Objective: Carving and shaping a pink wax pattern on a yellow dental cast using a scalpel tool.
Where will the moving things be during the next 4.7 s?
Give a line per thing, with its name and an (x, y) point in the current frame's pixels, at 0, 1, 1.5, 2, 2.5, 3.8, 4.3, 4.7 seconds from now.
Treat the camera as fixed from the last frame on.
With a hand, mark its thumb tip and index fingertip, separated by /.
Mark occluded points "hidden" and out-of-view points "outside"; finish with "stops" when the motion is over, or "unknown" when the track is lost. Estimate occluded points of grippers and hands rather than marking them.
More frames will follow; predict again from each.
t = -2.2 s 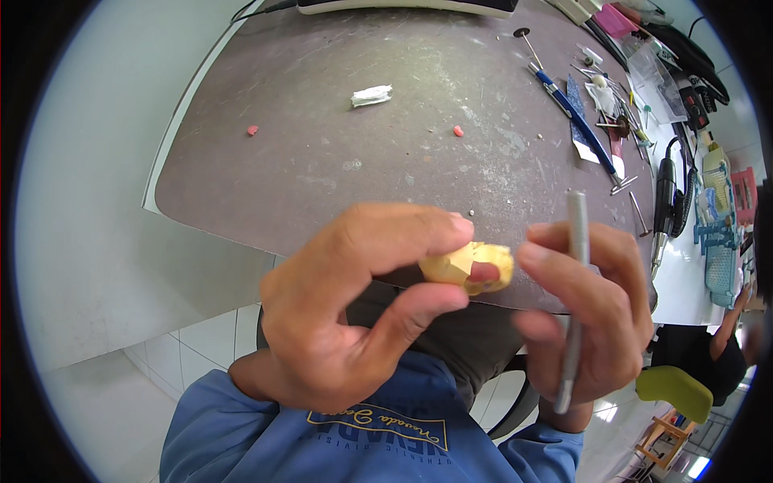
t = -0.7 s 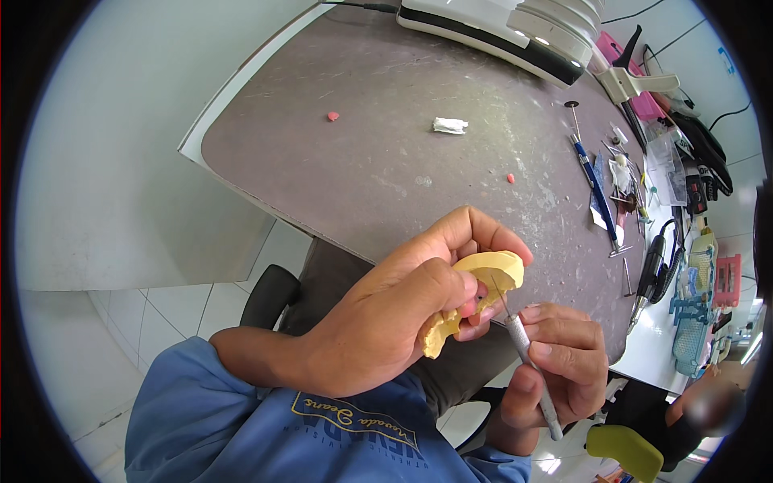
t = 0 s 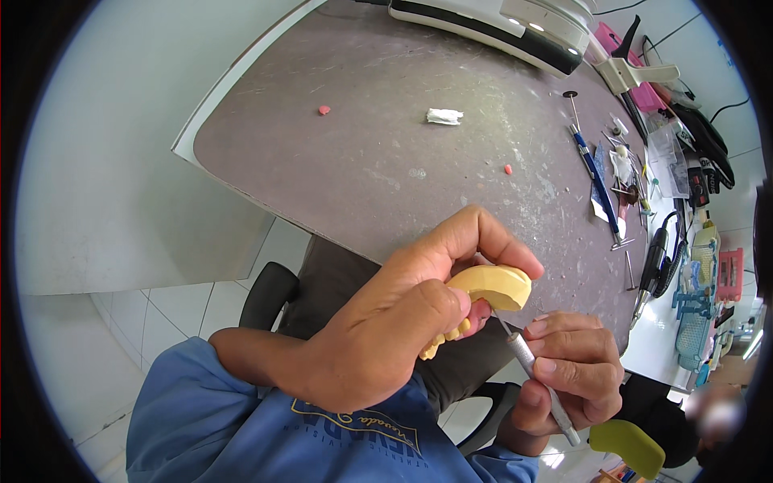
yellow dental cast with pink wax: (486, 292) (488, 295) (467, 294) (463, 319) (464, 309) (472, 226) (471, 230) (474, 235)
silver scalpel: (536, 374) (529, 370) (574, 356) (562, 308) (596, 307) (581, 315) (575, 313) (579, 305)
left hand: (471, 312)/(522, 270) (490, 299)/(525, 267) (462, 256)/(525, 249) (485, 279)/(530, 267) (467, 271)/(515, 261) (473, 239)/(491, 184) (474, 247)/(495, 195) (478, 253)/(495, 201)
right hand: (499, 377)/(536, 364) (483, 379)/(528, 360) (491, 388)/(529, 366) (493, 319)/(516, 278) (522, 327)/(559, 270) (545, 307)/(570, 292) (539, 295)/(560, 286) (565, 282)/(562, 284)

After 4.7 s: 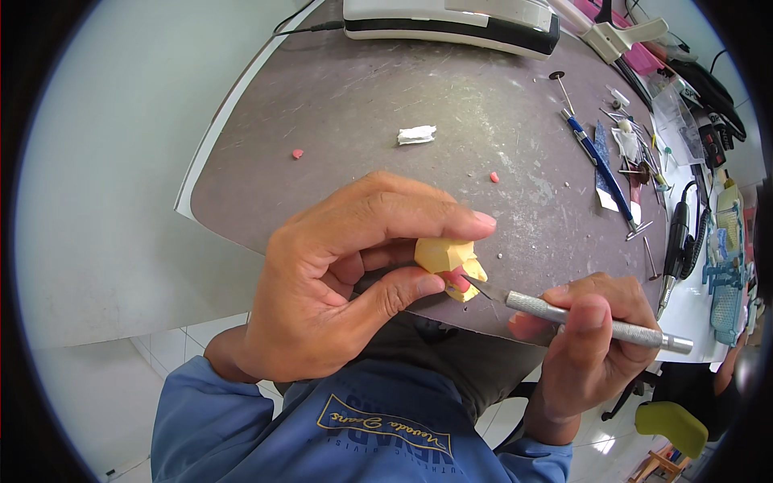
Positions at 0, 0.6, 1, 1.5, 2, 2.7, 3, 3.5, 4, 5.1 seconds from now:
yellow dental cast with pink wax: (452, 264) (462, 270) (469, 285) (460, 293) (461, 291) (468, 281) (467, 283) (476, 290) (472, 296) (518, 316)
silver scalpel: (580, 321) (615, 347) (567, 378) (491, 384) (484, 377) (526, 389) (495, 387) (556, 347) (541, 336) (649, 313)
left hand: (458, 283)/(471, 225) (446, 308)/(420, 275) (461, 317)/(444, 305) (464, 345)/(444, 299) (462, 351)/(435, 303) (466, 321)/(443, 309) (459, 318)/(441, 321) (469, 323)/(442, 326) (459, 333)/(440, 321) (475, 345)/(498, 239)
right hand: (561, 300)/(562, 298) (620, 341)/(629, 316) (499, 411)/(540, 351) (455, 382)/(497, 387) (456, 376)/(484, 385) (493, 397)/(536, 388) (464, 386)/(495, 391) (457, 364)/(497, 340) (449, 350)/(468, 332) (639, 327)/(677, 224)

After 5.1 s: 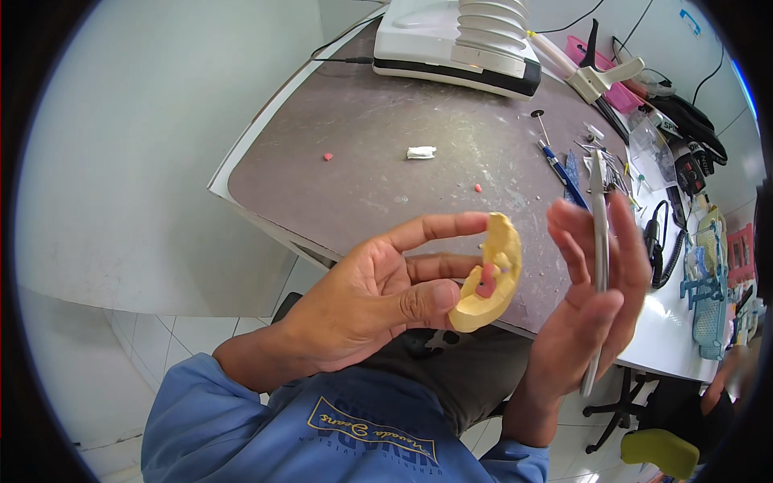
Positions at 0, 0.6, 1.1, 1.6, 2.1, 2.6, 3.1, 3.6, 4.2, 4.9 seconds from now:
yellow dental cast with pink wax: (493, 277) (493, 274) (493, 273) (494, 276) (494, 277) (492, 275) (490, 273) (446, 250) (235, 179) (329, 197)
silver scalpel: (600, 270) (549, 376) (543, 371) (542, 372) (543, 375) (543, 374) (531, 379) (585, 303) (396, 236) (442, 261)
small pink wax shaving: hidden hidden hidden hidden hidden hidden (502, 284) (522, 209) (349, 161) (340, 161)
left hand: (458, 280)/(479, 227) (467, 292)/(475, 209) (471, 291)/(473, 210) (469, 298)/(473, 212) (474, 306)/(475, 216) (468, 296)/(473, 210) (469, 295)/(470, 212) (413, 263)/(415, 183) (207, 169)/(210, 137) (323, 231)/(308, 165)
right hand: (590, 274)/(618, 205) (503, 364)/(546, 337) (498, 358)/(539, 332) (503, 355)/(538, 333) (515, 351)/(538, 336) (516, 336)/(541, 338) (490, 349)/(529, 333) (549, 267)/(568, 249) (382, 218)/(372, 188) (404, 265)/(452, 233)

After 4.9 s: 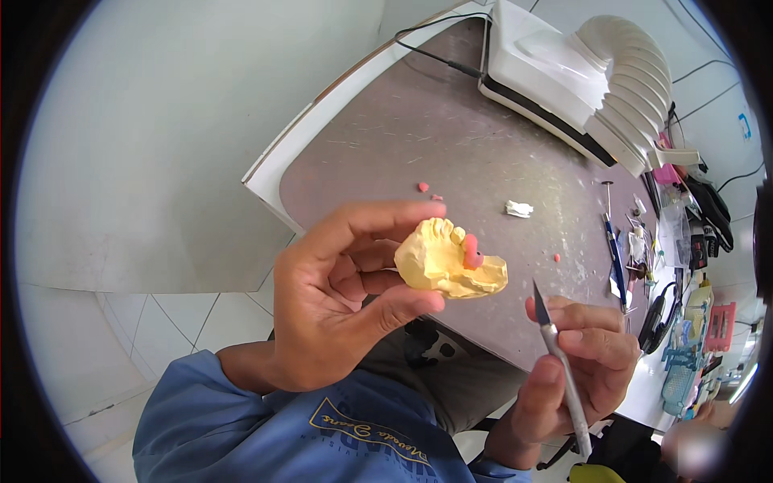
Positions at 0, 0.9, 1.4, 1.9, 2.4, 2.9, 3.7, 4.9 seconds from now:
yellow dental cast with pink wax: (448, 262) (509, 361) (510, 378) (508, 391) (511, 402) (510, 401) (516, 402) (509, 407)
silver scalpel: (565, 368) (613, 386) (619, 408) (577, 434) (571, 439) (569, 436) (570, 443) (583, 445)
left hand: (434, 302)/(421, 209) (484, 389)/(513, 336) (493, 418)/(518, 341) (491, 433)/(514, 355) (495, 436)/(529, 371) (491, 435)/(530, 373) (492, 432)/(536, 376) (492, 432)/(525, 384)
right hand: (542, 374)/(565, 334) (547, 367)/(590, 339) (619, 454)/(631, 341) (528, 419)/(570, 403) (527, 420)/(567, 408) (526, 420)/(566, 405) (538, 444)/(571, 412) (544, 439)/(574, 416)

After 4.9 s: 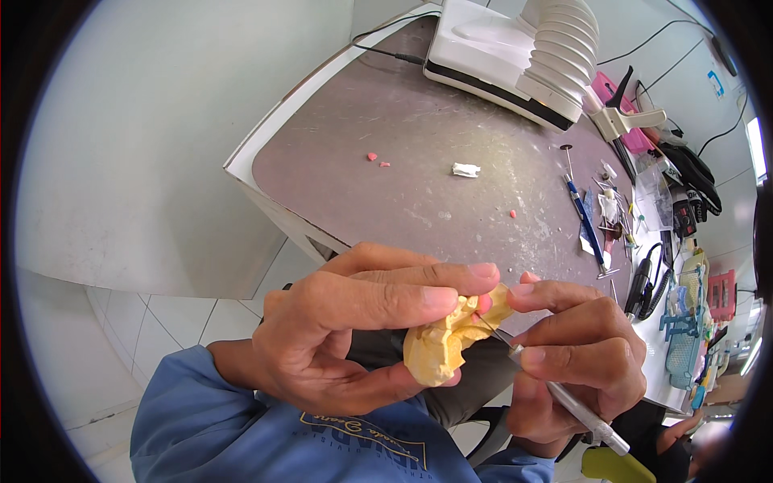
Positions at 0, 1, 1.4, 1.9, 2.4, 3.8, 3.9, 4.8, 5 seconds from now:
yellow dental cast with pink wax: (451, 334) (399, 206) (396, 202) (395, 202) (394, 202) (394, 211) (396, 213) (401, 224) (403, 210)
silver scalpel: (552, 385) (508, 291) (462, 297) (456, 297) (476, 300) (486, 303) (482, 300) (471, 300) (511, 267)
left hand: (449, 378)/(446, 289) (393, 219)/(400, 171) (393, 212)/(395, 167) (395, 212)/(394, 166) (396, 214)/(392, 165) (401, 238)/(391, 172) (404, 243)/(390, 174) (409, 263)/(403, 183) (401, 230)/(399, 172)
right hand: (502, 377)/(534, 351) (470, 282)/(499, 268) (430, 280)/(452, 265) (430, 279)/(444, 263) (439, 281)/(463, 276) (458, 293)/(492, 281) (455, 288)/(489, 283) (433, 289)/(473, 287) (480, 279)/(521, 258)

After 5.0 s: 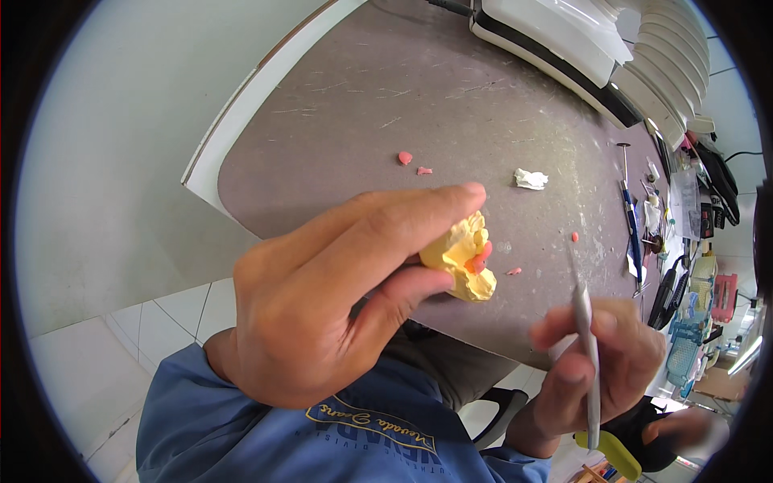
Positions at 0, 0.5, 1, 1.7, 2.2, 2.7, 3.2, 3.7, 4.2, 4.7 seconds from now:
yellow dental cast with pink wax: (463, 255) (468, 251) (471, 253) (469, 248) (458, 277) (457, 282) (456, 281) (456, 282) (468, 282) (456, 280)
silver scalpel: (588, 344) (557, 348) (554, 345) (566, 362) (595, 361) (544, 374) (532, 368) (530, 365) (622, 365) (559, 298)
left hand: (456, 280)/(457, 195) (440, 237)/(478, 181) (445, 238)/(484, 187) (443, 254)/(473, 184) (462, 326)/(459, 221) (455, 318)/(472, 236) (451, 316)/(475, 241) (444, 312)/(474, 243) (450, 307)/(488, 222) (437, 299)/(485, 207)
right hand: (555, 363)/(595, 324) (508, 342)/(551, 326) (504, 340)/(547, 327) (530, 340)/(562, 332) (581, 386)/(591, 340) (506, 355)/(547, 345) (497, 342)/(531, 333) (494, 333)/(524, 327) (622, 362)/(606, 314) (501, 274)/(506, 246)

